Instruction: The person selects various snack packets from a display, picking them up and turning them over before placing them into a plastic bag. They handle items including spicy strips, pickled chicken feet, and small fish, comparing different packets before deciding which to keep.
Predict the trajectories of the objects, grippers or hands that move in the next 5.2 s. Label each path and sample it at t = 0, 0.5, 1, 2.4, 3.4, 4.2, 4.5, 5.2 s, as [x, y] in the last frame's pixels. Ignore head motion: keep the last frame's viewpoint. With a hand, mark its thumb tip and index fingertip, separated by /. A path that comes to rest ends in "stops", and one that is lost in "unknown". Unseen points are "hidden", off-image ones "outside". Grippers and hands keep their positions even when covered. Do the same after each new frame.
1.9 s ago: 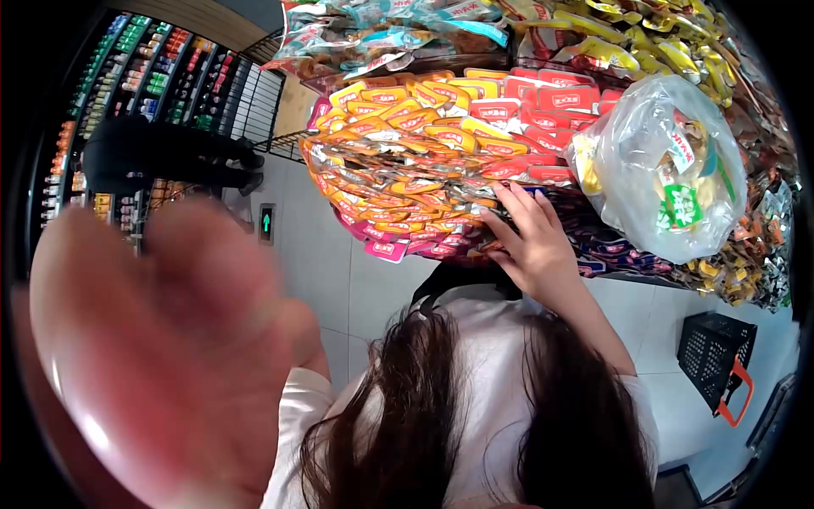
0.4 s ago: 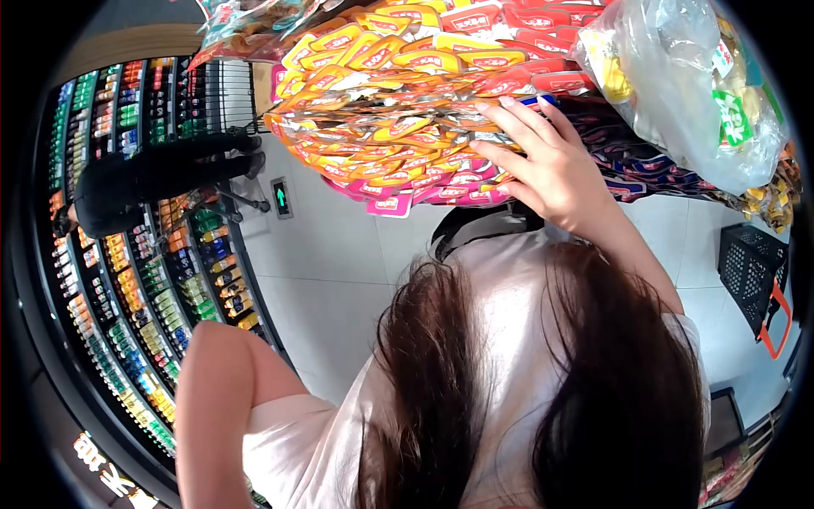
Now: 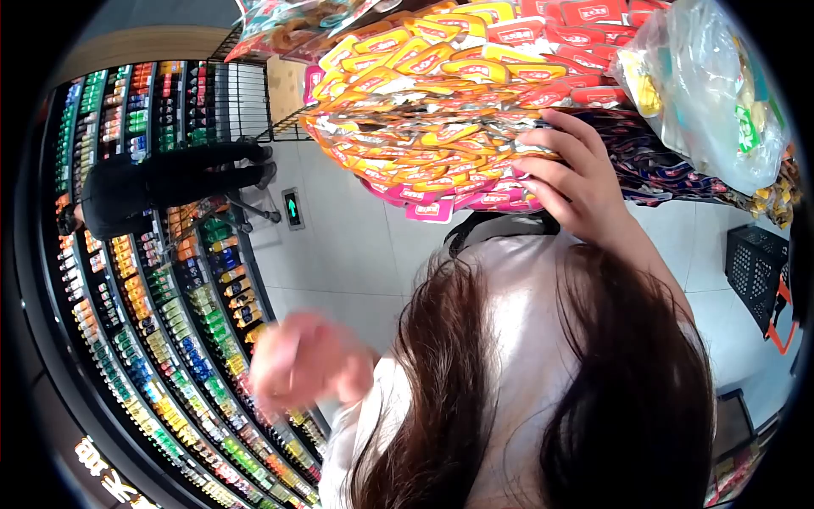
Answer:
yellow and white small fish packet: hidden hidden [406, 176] [368, 202] [360, 214] [376, 187] [359, 181] [365, 185]
yellow and white small fish packet: hidden hidden hidden hidden [411, 174] [432, 196] [416, 185] [425, 190]
left hand: [344, 368]/[273, 381] [388, 215]/[378, 196] [400, 186]/[383, 163] [365, 201]/[369, 188] [347, 216]/[354, 195] [405, 214]/[403, 178] [405, 208]/[392, 174] [400, 208]/[399, 173]
right hand: [537, 184]/[521, 158] [443, 183]/[444, 175] [443, 184]/[442, 173] [432, 143]/[428, 134] [452, 183]/[444, 180] [419, 138]/[419, 137] [437, 158]/[442, 150] [448, 173]/[456, 176]

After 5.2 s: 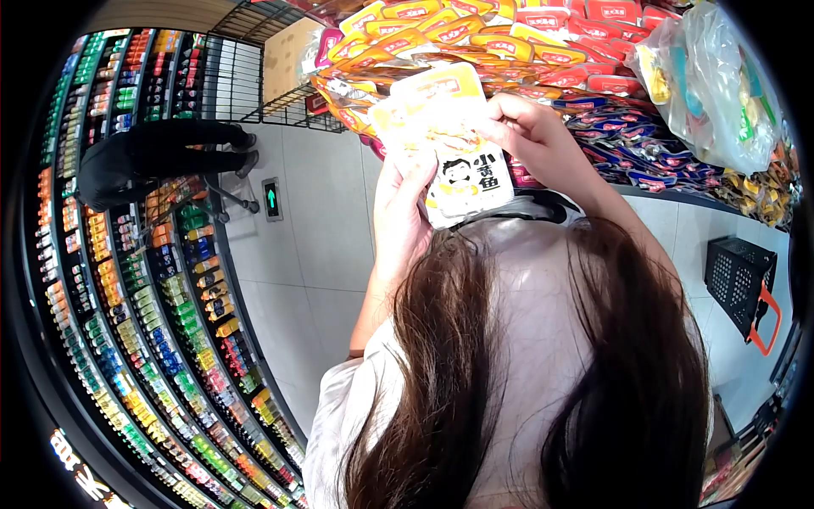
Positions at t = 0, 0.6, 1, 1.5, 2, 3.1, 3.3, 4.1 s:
yellow and white small fish packet: [388, 134] [385, 117] [386, 95] [381, 118] [372, 163] hidden hidden hidden
yellow and white small fish packet: [453, 144] [459, 122] [460, 104] [452, 111] [445, 135] [387, 198] [383, 210] [384, 211]
left hand: [427, 158]/[423, 128] [433, 141]/[425, 113] [435, 121]/[426, 95] [417, 134]/[412, 110] [376, 167]/[382, 146] [376, 204]/[391, 169] [366, 209]/[383, 172] [352, 199]/[380, 171]
right hand: [481, 127]/[485, 134] [488, 108]/[489, 121] [487, 87]/[496, 105] [480, 98]/[485, 113] [473, 127]/[473, 139] [478, 180]/[480, 172] [527, 164]/[530, 159] [497, 177]/[482, 170]

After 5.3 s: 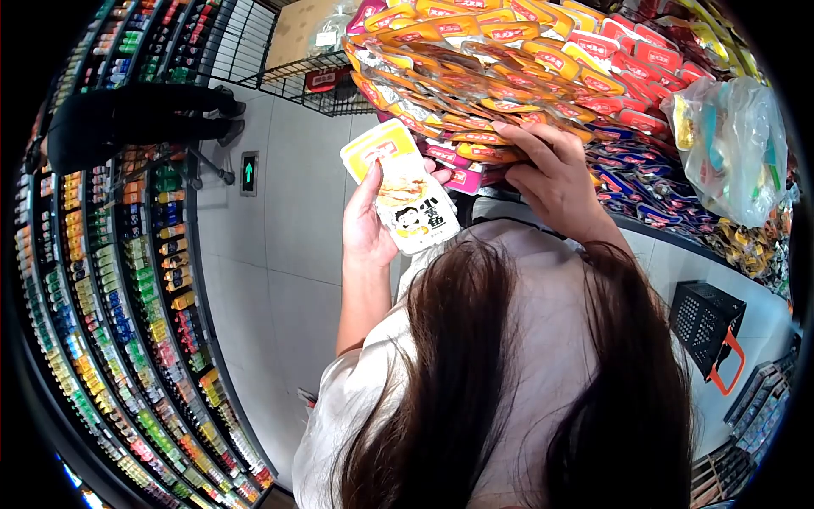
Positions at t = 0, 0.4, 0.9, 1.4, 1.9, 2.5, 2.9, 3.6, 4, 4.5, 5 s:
yellow and white small fish packet: [401, 187] [403, 188] [393, 193] [409, 183] [405, 148] [442, 124] [518, 127] [533, 135] [679, 162] hidden hidden
yellow and white small fish packet: [483, 139] [483, 139] [485, 142] [517, 125] [469, 170] [502, 156] [567, 163] [580, 171] [677, 189] hidden [754, 142]
left hand: [368, 163]/[412, 146] [368, 164]/[415, 146] [378, 174]/[405, 142] [402, 160]/[422, 131] [422, 155]/[460, 133] [498, 135]/[504, 119] [570, 143]/[564, 128] [578, 149]/[573, 135] [716, 222]/[681, 127] [768, 191]/[769, 135] unknown
right hand: [520, 182]/[524, 177] [524, 171]/[528, 161] [528, 158]/[530, 148] [585, 99]/[578, 89] [509, 112]/[499, 101] [545, 157]/[547, 156] [614, 163]/[610, 163] [623, 169]/[614, 168] [690, 247]/[672, 155] unknown

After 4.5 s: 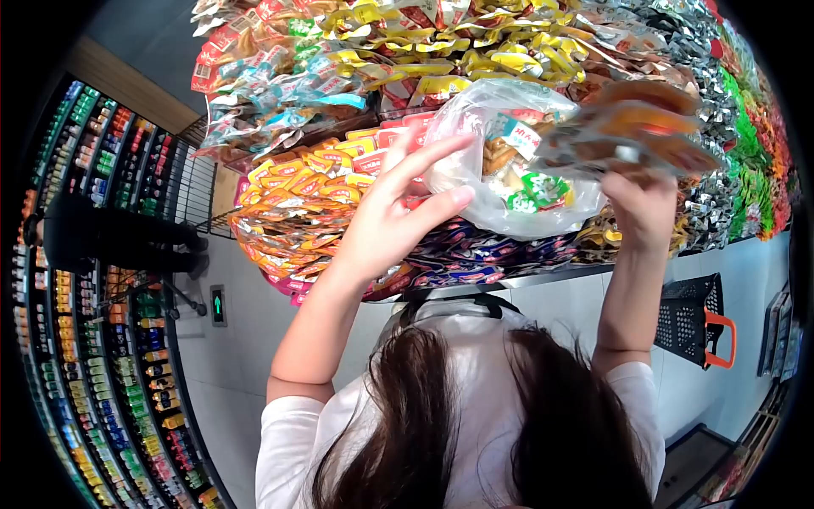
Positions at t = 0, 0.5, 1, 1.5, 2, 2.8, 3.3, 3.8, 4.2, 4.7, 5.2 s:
clear plastic bag of snacks: [515, 159] [516, 153] [519, 139] [508, 131] [512, 132] [520, 159] stops
yellow and white small fish packet: [623, 137] [516, 146] [505, 156] hidden hidden [492, 146] stops
blue and white small fish packet: hidden hidden hidden hidden hidden [477, 271] [484, 262] [405, 300] [365, 296] [328, 294] [344, 283]
blue and white small fish packet: hidden hidden hidden hidden hidden hidden hidden hidden [406, 263] [412, 263] [358, 287]
left hand: [465, 201]/[461, 141] [446, 171]/[450, 88] [456, 136]/[475, 44] [432, 120]/[438, 30] [457, 116]/[453, 33] [394, 308]/[395, 286] [417, 296]/[416, 269] [403, 295]/[410, 285] [361, 290]/[361, 277] [311, 286]/[314, 274] [328, 276]/[331, 263]
right hand: [595, 184]/[613, 113] [545, 160]/[508, 118] [526, 178]/[486, 133] [506, 154]/[484, 107] [497, 146]/[489, 115] [495, 284]/[496, 265] [504, 262]/[509, 255] [414, 276]/[416, 268] [426, 266]/[420, 254] [432, 269]/[425, 258] [378, 318]/[384, 313]

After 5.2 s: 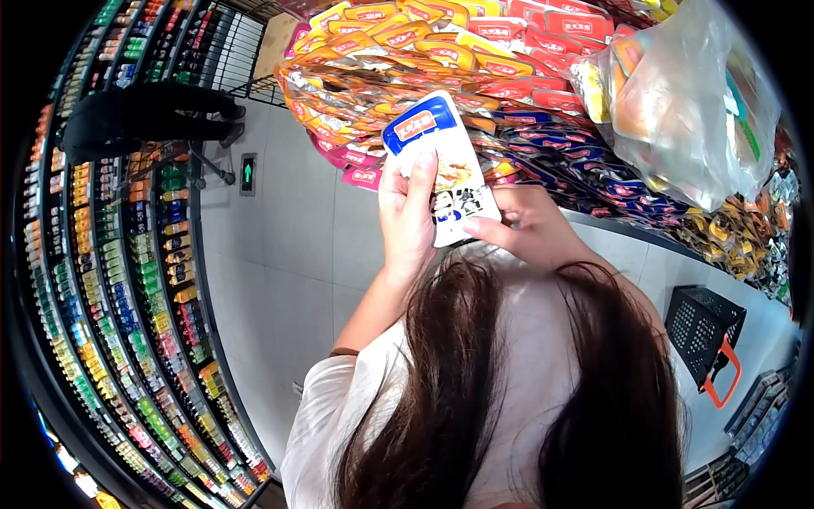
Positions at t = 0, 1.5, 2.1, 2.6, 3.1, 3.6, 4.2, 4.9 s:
blue and white small fish packet: [441, 168] [469, 153] [481, 156] [513, 187] [523, 217] [515, 210] [498, 208] [436, 185]
left hand: [423, 153]/[425, 135] [441, 131]/[458, 128] [445, 132]/[464, 130] [488, 163]/[490, 151] [500, 202]/[505, 189] [494, 201]/[495, 186] [480, 210]/[474, 187] [415, 189]/[412, 165]
right hand: [474, 226]/[479, 220] [527, 189]/[530, 179] [543, 177]/[541, 160] [534, 182]/[526, 143] [527, 169]/[514, 149] [518, 166]/[506, 150] [528, 172]/[526, 156] [539, 172]/[540, 163]

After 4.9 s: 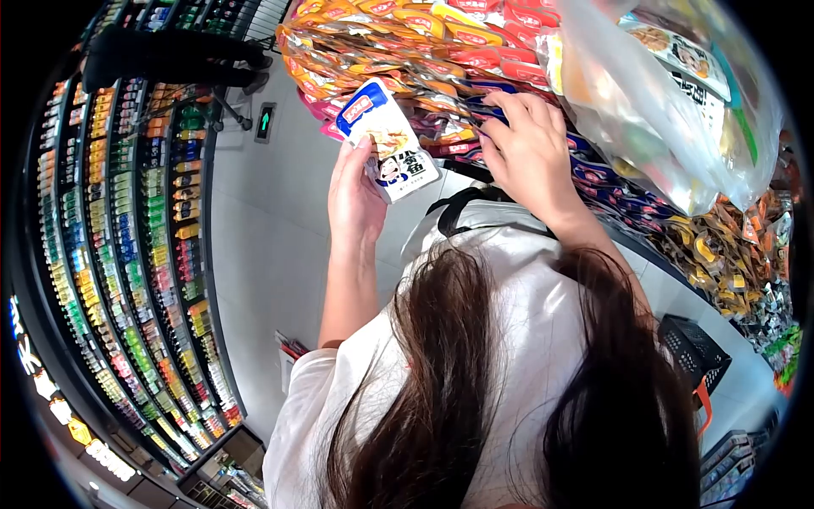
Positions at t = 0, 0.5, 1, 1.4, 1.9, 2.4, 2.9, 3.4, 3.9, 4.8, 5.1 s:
blue and white small fish packet: [387, 140] [369, 109] [401, 115] [381, 99] [390, 96] [390, 92] [366, 78] [374, 76] [375, 74] [388, 79] [387, 82]
blue and white small fish packet: [491, 97] [477, 116] [450, 114] [430, 102] [439, 100] [437, 95] [412, 86] [418, 86] [423, 89] [433, 96] [430, 97]
left hand: [362, 139]/[369, 120] [352, 109]/[362, 93] [405, 115]/[419, 97] [402, 103]/[404, 83] [411, 102]/[415, 81] [408, 95]/[413, 75] [390, 78]/[394, 65] [391, 75]/[402, 63] [400, 81]/[405, 67] [411, 85]/[419, 72] [411, 86]/[420, 73]
right hand: [491, 139]/[493, 131] [496, 121]/[495, 113] [444, 65]/[446, 73] [443, 80]/[450, 78] [447, 94]/[455, 89] [451, 83]/[454, 84] [441, 99]/[446, 97] [447, 95]/[435, 80] [448, 75]/[444, 91] [450, 88]/[446, 78] [447, 85]/[456, 79]

